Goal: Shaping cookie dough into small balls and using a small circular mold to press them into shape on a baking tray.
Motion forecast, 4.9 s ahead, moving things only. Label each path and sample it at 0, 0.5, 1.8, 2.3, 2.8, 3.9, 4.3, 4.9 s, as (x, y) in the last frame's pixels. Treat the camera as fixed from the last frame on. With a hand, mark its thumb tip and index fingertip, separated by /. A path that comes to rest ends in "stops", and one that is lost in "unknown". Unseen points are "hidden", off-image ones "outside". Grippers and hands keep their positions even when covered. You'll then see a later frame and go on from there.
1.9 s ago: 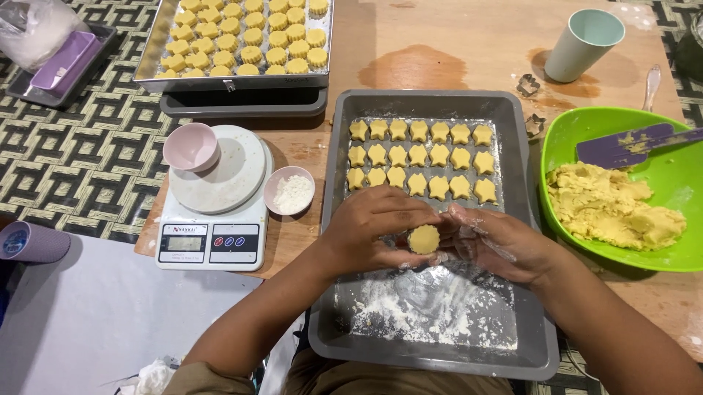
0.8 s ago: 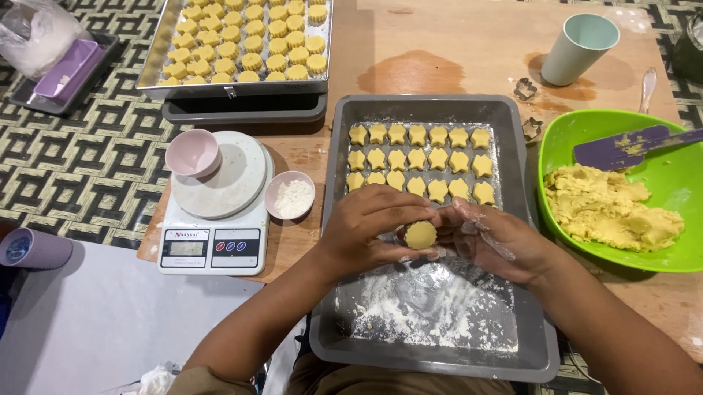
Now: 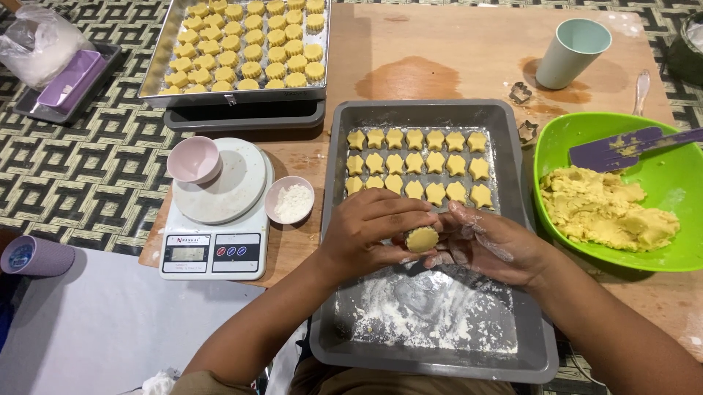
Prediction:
small round fluted mold filled with yellow dough: (422, 240) (414, 242) (422, 228) (417, 224) (417, 224) (419, 231) stops
left hand: (432, 250)/(433, 220) (421, 261)/(436, 215) (427, 260)/(432, 197) (425, 246)/(430, 203) (422, 248)/(431, 201) (419, 251)/(430, 213) stops
right hand: (457, 200)/(429, 237) (464, 202)/(425, 240) (437, 243)/(419, 217) (449, 231)/(422, 216) (452, 217)/(420, 229) (458, 206)/(422, 233) stops

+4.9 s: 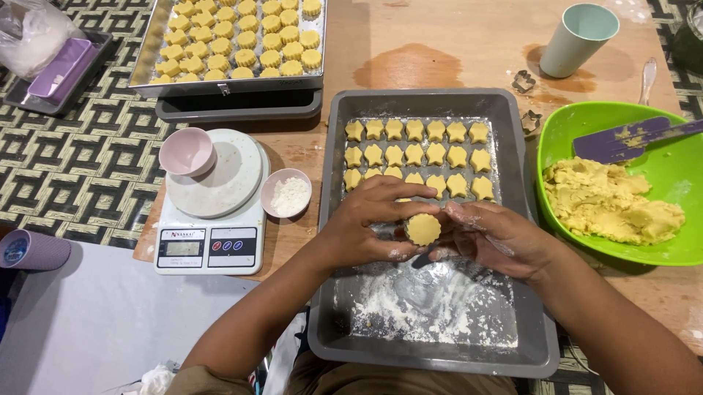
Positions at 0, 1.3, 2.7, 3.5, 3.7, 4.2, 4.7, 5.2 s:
small round fluted mold filled with yellow dough: (423, 229) (424, 229) (421, 228) (417, 211) (424, 208) (426, 208) (423, 213) (415, 210)
left hand: (423, 250)/(433, 209) (426, 249)/(436, 207) (432, 250)/(434, 207) (426, 237)/(422, 191) (430, 237)/(428, 190) (424, 234)/(430, 192) (428, 241)/(430, 194) (423, 237)/(426, 187)
right hand: (460, 202)/(426, 227) (467, 188)/(441, 216) (456, 197)/(423, 224) (516, 266)/(495, 211) (507, 277)/(505, 266) (425, 306)/(398, 264) (460, 324)/(453, 290) (489, 207)/(472, 162)

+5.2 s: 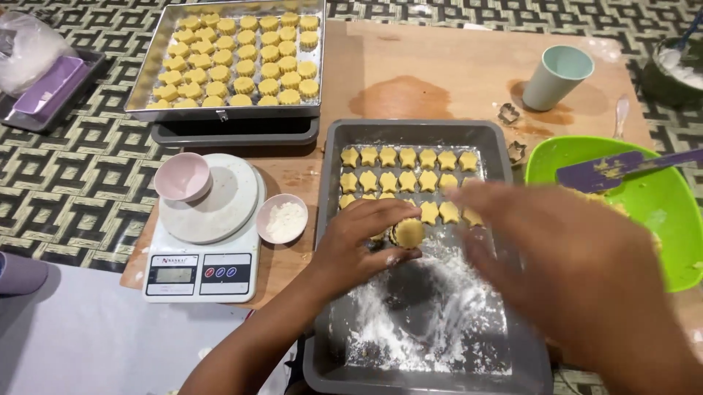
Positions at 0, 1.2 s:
right hand: (478, 233)/(461, 191) (462, 200)/(430, 237)

